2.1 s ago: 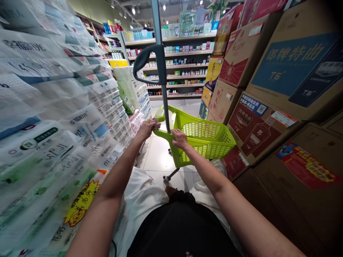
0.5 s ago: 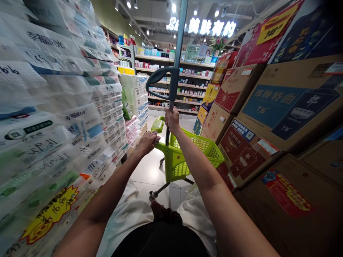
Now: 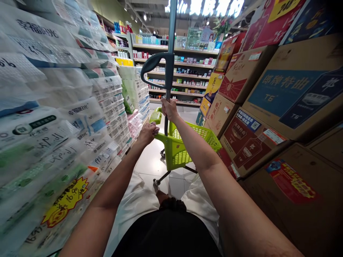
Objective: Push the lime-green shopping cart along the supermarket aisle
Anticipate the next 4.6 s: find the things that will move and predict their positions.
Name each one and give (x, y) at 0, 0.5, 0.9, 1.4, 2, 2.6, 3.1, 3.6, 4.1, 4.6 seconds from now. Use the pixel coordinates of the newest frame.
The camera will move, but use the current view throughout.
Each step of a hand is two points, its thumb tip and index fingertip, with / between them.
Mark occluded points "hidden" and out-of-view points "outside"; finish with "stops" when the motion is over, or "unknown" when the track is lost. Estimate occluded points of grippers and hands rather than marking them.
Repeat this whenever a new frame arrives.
lime-green shopping cart: (183, 144) (177, 138) (175, 136) (172, 135) stops
small pinkish-grey cloth: (154, 127) (160, 129) (165, 130) (165, 130) (163, 130) (161, 128) (163, 128) (170, 131) (174, 133) (169, 137)
right hand: (158, 94)/(165, 104) (167, 99)/(167, 108) (172, 100)/(173, 108) (179, 99)/(177, 103) (182, 101)/(180, 102) (187, 102)/(182, 104) (179, 131)/(180, 127) (181, 131)/(181, 127) stops

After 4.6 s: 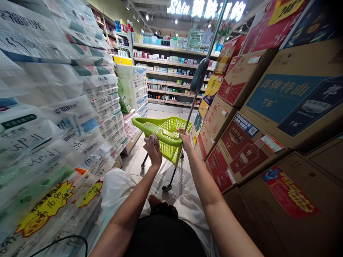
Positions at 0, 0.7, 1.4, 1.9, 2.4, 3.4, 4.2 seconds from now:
small pinkish-grey cloth: (164, 140) (158, 144) (162, 146) (163, 144) (161, 141) (158, 135) (158, 135)

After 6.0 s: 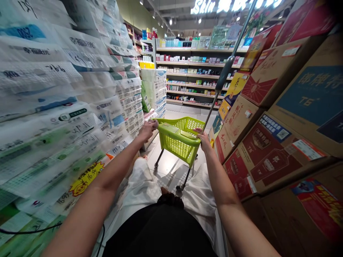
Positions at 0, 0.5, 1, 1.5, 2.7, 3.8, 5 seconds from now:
small pinkish-grey cloth: (154, 124) (157, 126) (164, 127) (156, 124) (161, 131) (162, 137) (154, 128)
left hand: (153, 134)/(158, 126) (156, 134)/(161, 126) (156, 135)/(164, 127) (154, 133)/(159, 124) (160, 138)/(162, 128) (167, 143)/(162, 135) (152, 137)/(154, 127)
right hand: (196, 135)/(196, 130) (197, 135)/(197, 130) (198, 136)/(198, 131) (198, 136)/(197, 131) (200, 127)/(203, 125) (183, 136)/(185, 129) (185, 137)/(187, 131)

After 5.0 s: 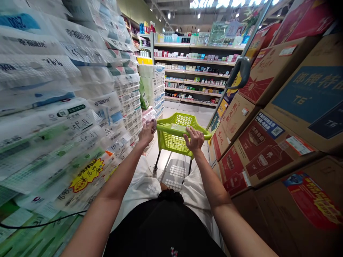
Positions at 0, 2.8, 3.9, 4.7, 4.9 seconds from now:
small pinkish-grey cloth: (153, 126) hidden (159, 133) (154, 135) (162, 136)
right hand: (185, 134)/(186, 128) (180, 134)/(182, 129) (190, 130)/(187, 128) (200, 127)/(195, 128) (204, 125)/(199, 127)

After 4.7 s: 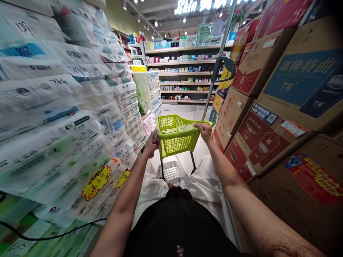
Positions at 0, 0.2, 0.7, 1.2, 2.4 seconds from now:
small pinkish-grey cloth: (156, 137) (164, 137) (169, 137) (171, 132) (167, 133)
left hand: (158, 144)/(158, 131) (159, 146)/(165, 133) (167, 145)/(171, 132) (174, 141)/(172, 127) (170, 143)/(170, 132)
right hand: (198, 124)/(194, 126) (202, 122)/(198, 125) (187, 132)/(185, 135) (194, 131)/(191, 135) (200, 133)/(197, 137)

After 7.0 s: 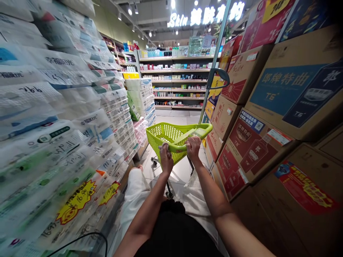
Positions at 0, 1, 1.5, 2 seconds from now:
lime-green shopping cart: (173, 142) (174, 144) (176, 139) (176, 132)
small pinkish-grey cloth: (167, 150) (179, 141) (190, 135) hidden
left hand: (171, 156)/(167, 144) (172, 146)/(183, 141) (185, 138)/(192, 135) unknown
right hand: (188, 143)/(186, 146) (196, 144)/(192, 148) (201, 145)/(198, 150) (197, 144)/(196, 148)

